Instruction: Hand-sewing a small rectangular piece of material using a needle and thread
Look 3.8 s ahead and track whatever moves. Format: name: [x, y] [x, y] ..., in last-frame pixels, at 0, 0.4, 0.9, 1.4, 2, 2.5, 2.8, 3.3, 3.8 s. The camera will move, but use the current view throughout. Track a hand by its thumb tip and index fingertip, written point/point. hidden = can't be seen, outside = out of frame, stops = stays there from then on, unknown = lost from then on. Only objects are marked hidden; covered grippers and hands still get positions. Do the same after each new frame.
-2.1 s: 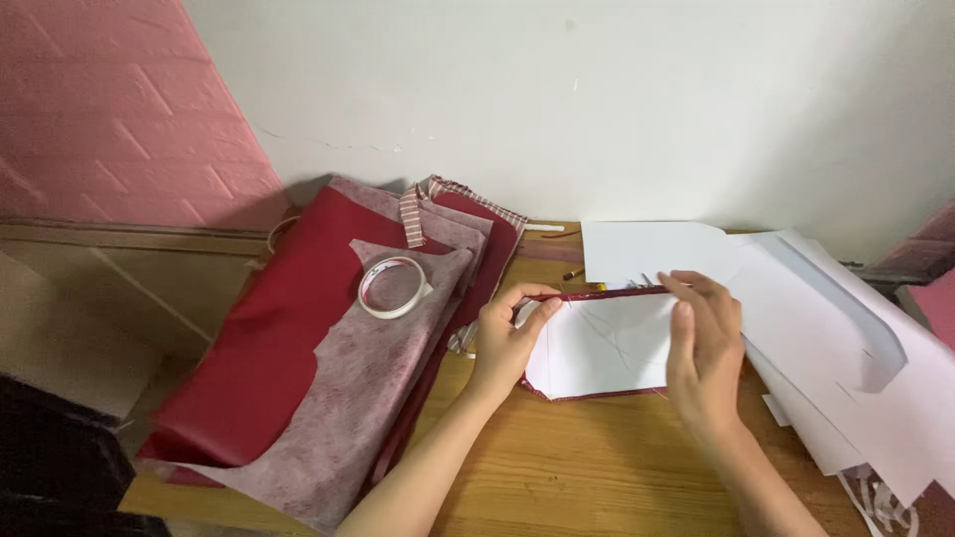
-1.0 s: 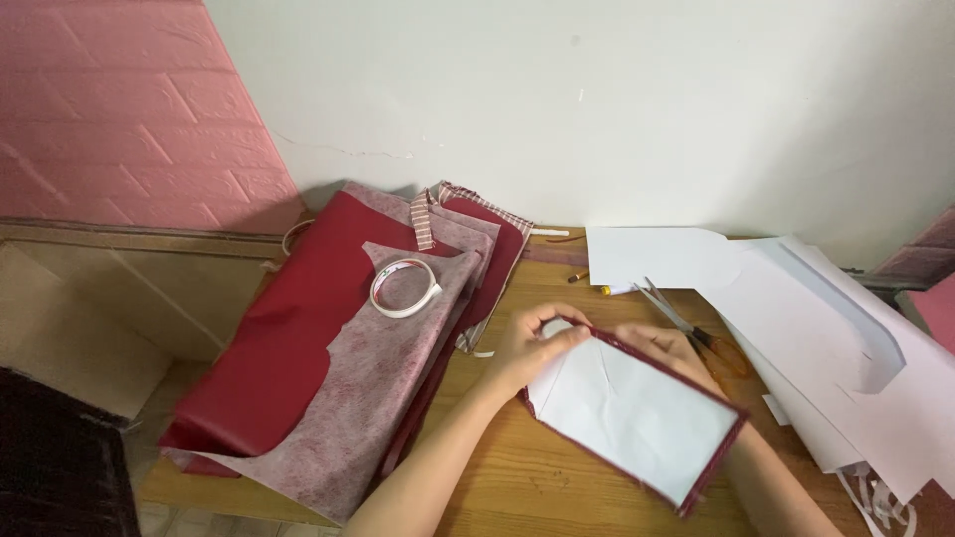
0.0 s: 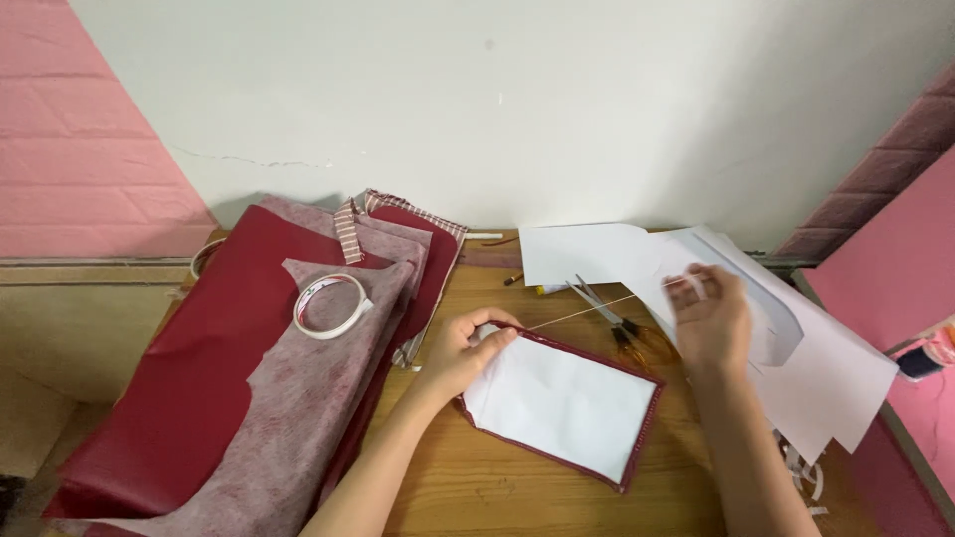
white rectangular panel with maroon leather edging: [560, 403] [544, 387] [562, 401] [572, 408] [569, 409] [561, 426] [570, 425] [580, 420] [568, 410]
sewing needle with white thread: [671, 282] [878, 303] [724, 315] [531, 331] [530, 335] [535, 348] [532, 345] [536, 345] hidden
left hand: [514, 338]/[521, 330] [496, 320]/[501, 316] [512, 331]/[517, 331] [521, 336]/[530, 332] [523, 335]/[528, 332] [528, 348]/[530, 350] [527, 344]/[529, 342] [531, 355]/[531, 346] [528, 346]/[522, 339]
right hand: [713, 270]/[702, 274] [943, 305]/[931, 298] [796, 241]/[793, 264] [543, 330]/[533, 328] [542, 338]/[533, 336] [542, 343]/[535, 347] [538, 343]/[534, 344] [537, 342]/[533, 342] [565, 321]/[552, 305]

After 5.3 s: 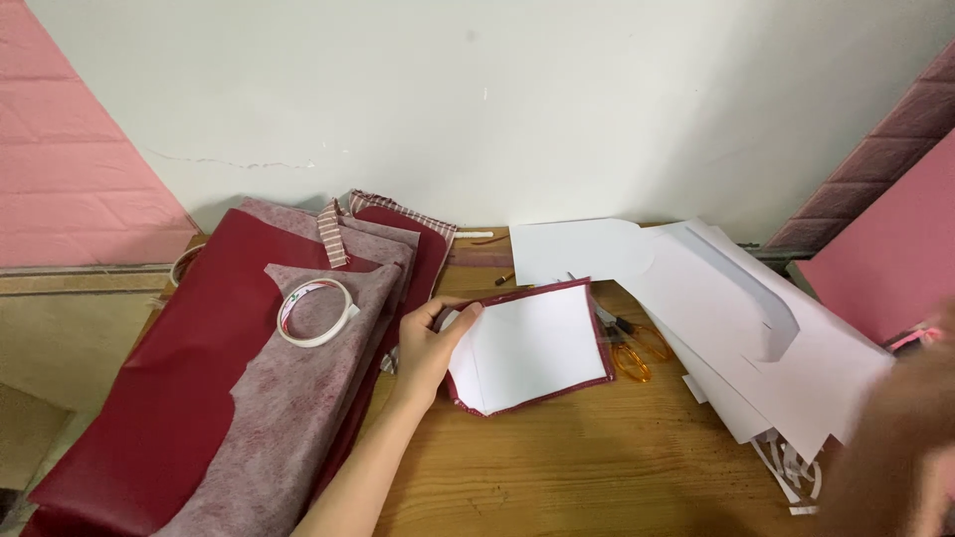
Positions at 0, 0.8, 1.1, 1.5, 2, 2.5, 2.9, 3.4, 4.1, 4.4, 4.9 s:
white rectangular panel with maroon leather edging: [528, 346] [537, 358] [538, 359] [542, 352] [537, 356] [541, 360] [428, 281] [533, 368] [544, 406] [514, 386] [553, 418]
sewing needle with white thread: hidden [505, 319] [505, 319] [508, 322] [506, 321] [507, 319] [388, 277] [541, 268] [707, 259] [856, 321] [584, 286]
left hand: [479, 311]/[474, 309] [495, 320]/[489, 306] [494, 321]/[490, 309] [498, 333]/[502, 323] [500, 332]/[501, 323] [493, 330]/[497, 319] [379, 280]/[371, 278] [466, 308]/[459, 295] [496, 336]/[498, 330] [464, 322]/[466, 313] [503, 346]/[507, 338]

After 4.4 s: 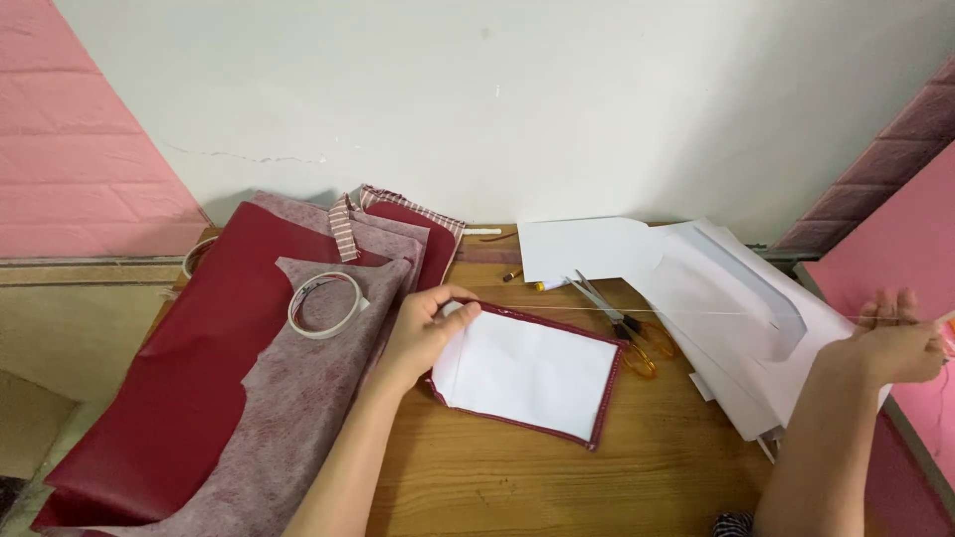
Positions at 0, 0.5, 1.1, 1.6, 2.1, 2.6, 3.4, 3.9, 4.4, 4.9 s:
white rectangular panel with maroon leather edging: [525, 373] [565, 403] [575, 411] [575, 411] [569, 423] [568, 435] [580, 429] [578, 427] [553, 371] [566, 401]
sewing needle with white thread: [865, 316] [596, 276] [535, 332] [533, 333] [539, 338] [541, 352] [544, 344] [540, 344] [535, 339] [530, 334]
left hand: [476, 309]/[479, 301] [517, 333]/[520, 326] [527, 335]/[531, 330] [526, 336]/[531, 332] [524, 344]/[529, 340] [529, 356]/[534, 353] [536, 359]/[539, 347] [535, 355]/[532, 345] [516, 324]/[508, 316] [533, 330]/[524, 326]
right hand: [944, 327]/[921, 309] [614, 282]/[611, 281] [548, 337]/[546, 332] [547, 339]/[544, 335] [547, 343]/[544, 338] [544, 351]/[546, 352] [550, 343]/[547, 343] [549, 345]/[545, 343] [566, 311]/[563, 303] [537, 340]/[539, 337]

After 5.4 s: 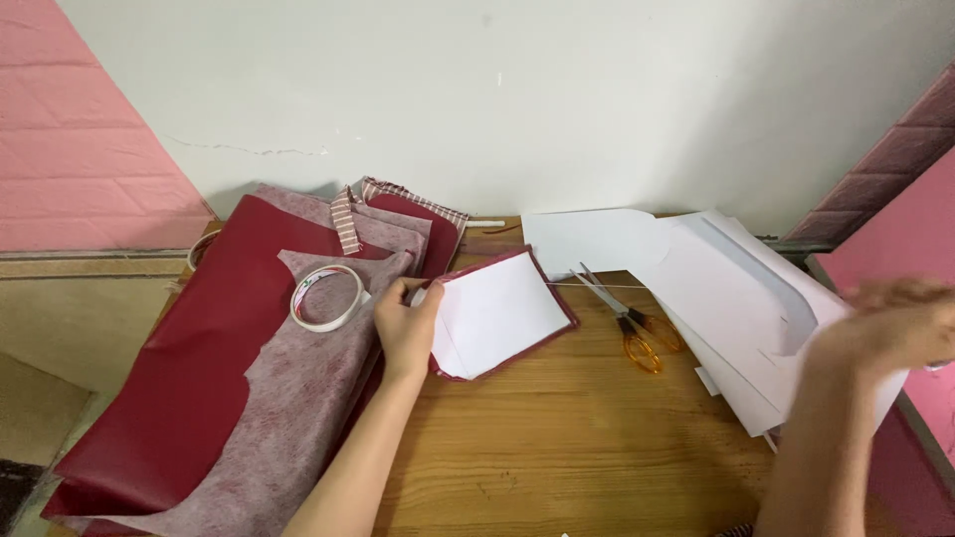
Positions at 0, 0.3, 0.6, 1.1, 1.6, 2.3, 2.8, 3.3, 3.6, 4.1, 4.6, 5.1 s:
white rectangular panel with maroon leather edging: [495, 313] [512, 315] [551, 348] [560, 360] [560, 362] [558, 361] [525, 330] [528, 306] [580, 415] [563, 371] [542, 356] [566, 404]
sewing needle with white thread: [854, 303] [698, 310] [532, 317] [536, 315] [535, 315] [534, 312] [537, 319] [540, 326] [542, 330] [696, 264] [831, 305] [538, 315]
left hand: [444, 289]/[442, 290] [460, 285]/[458, 288] [505, 302]/[497, 289] [530, 316]/[522, 301] [527, 321]/[524, 307] [525, 323]/[525, 315] [484, 298]/[482, 288] [450, 276]/[449, 271] [532, 337]/[527, 323] [511, 320]/[516, 314] [476, 295]/[483, 290] [519, 323]/[527, 320]
right hand: [935, 299]/[919, 312] [899, 287]/[869, 273] [557, 317]/[547, 310] [547, 331]/[542, 322] [545, 329]/[538, 325] [549, 326]/[544, 340] [544, 323]/[532, 333] [668, 268]/[636, 253] [551, 327]/[541, 336] [733, 255]/[727, 263] [886, 302]/[894, 293] [549, 323]/[552, 316]

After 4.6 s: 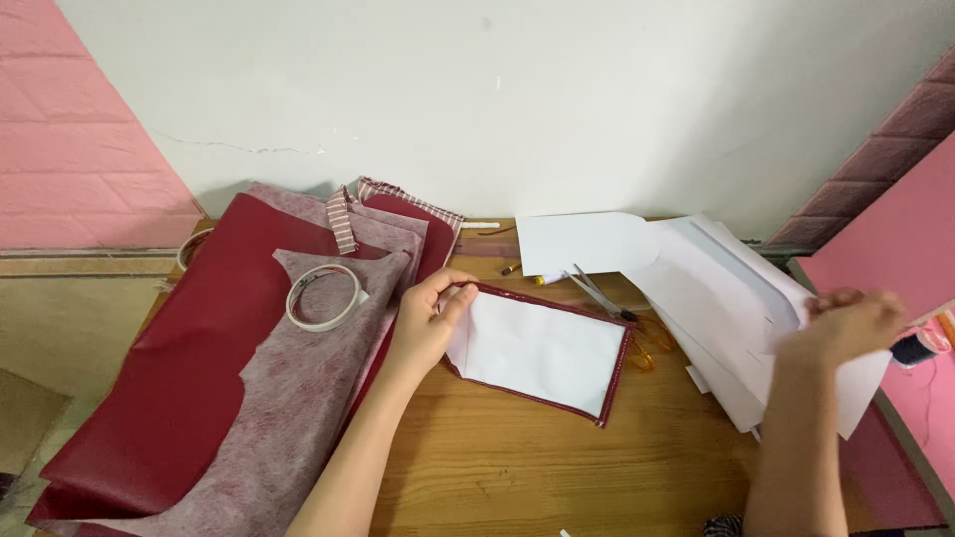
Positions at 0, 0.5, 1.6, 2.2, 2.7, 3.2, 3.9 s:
white rectangular panel with maroon leather edging: [537, 352] [563, 398] [566, 432] [576, 424] [571, 416] [551, 361] [484, 297]
sewing needle with white thread: [810, 304] [533, 312] [538, 339] [538, 333] hidden hidden [844, 275]
left hand: [472, 292]/[479, 288] [516, 319]/[524, 316] [530, 344]/[535, 341] [536, 341]/[534, 336] [532, 337]/[527, 331] [517, 310]/[510, 305] [426, 279]/[427, 279]
right hand: [861, 302]/[868, 293] [544, 320]/[548, 313] [547, 335]/[545, 337] [541, 335]/[540, 334] [554, 327]/[550, 327] [552, 315]/[545, 303] [894, 284]/[875, 285]

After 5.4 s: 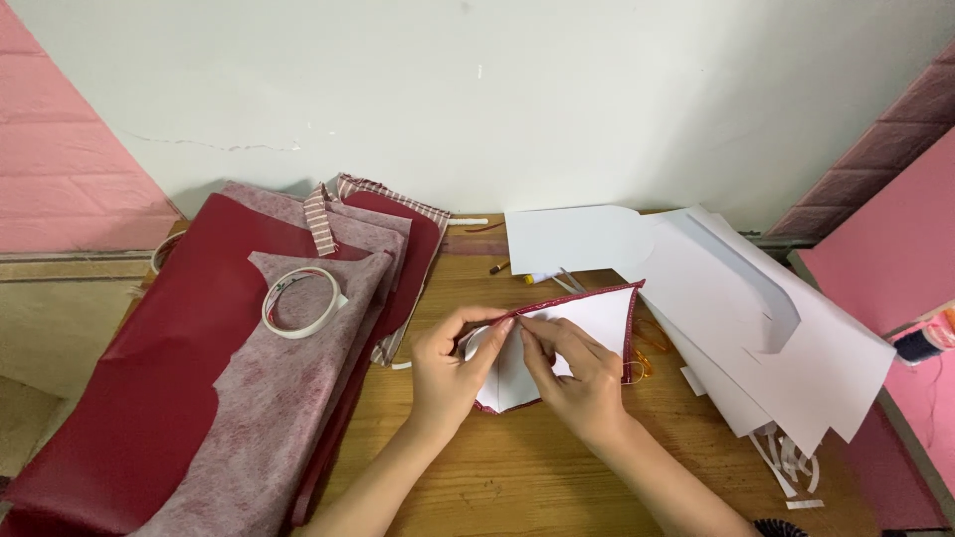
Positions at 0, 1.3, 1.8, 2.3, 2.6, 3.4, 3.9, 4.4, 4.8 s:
white rectangular panel with maroon leather edging: [555, 346] [553, 343] [440, 262] [561, 418] [578, 428] [533, 379] [558, 439] stops
sewing needle with white thread: [516, 316] [512, 310] [517, 318] [521, 324] [536, 332] [529, 339] [525, 344] [525, 352] [525, 353]
left hand: [511, 327]/[507, 317] [505, 333]/[509, 322] [375, 268]/[372, 264] [507, 336]/[506, 318] [518, 348]/[515, 338] [473, 312]/[477, 307] [513, 346]/[516, 338] [517, 352]/[520, 356] [517, 353]/[520, 356]
right hand: [528, 334]/[519, 324] [531, 336]/[524, 332] [595, 287]/[561, 279] [533, 321]/[520, 326] [548, 322]/[538, 325] [833, 275]/[834, 281] [534, 349]/[532, 344] [540, 350]/[532, 350] [542, 348]/[535, 353]

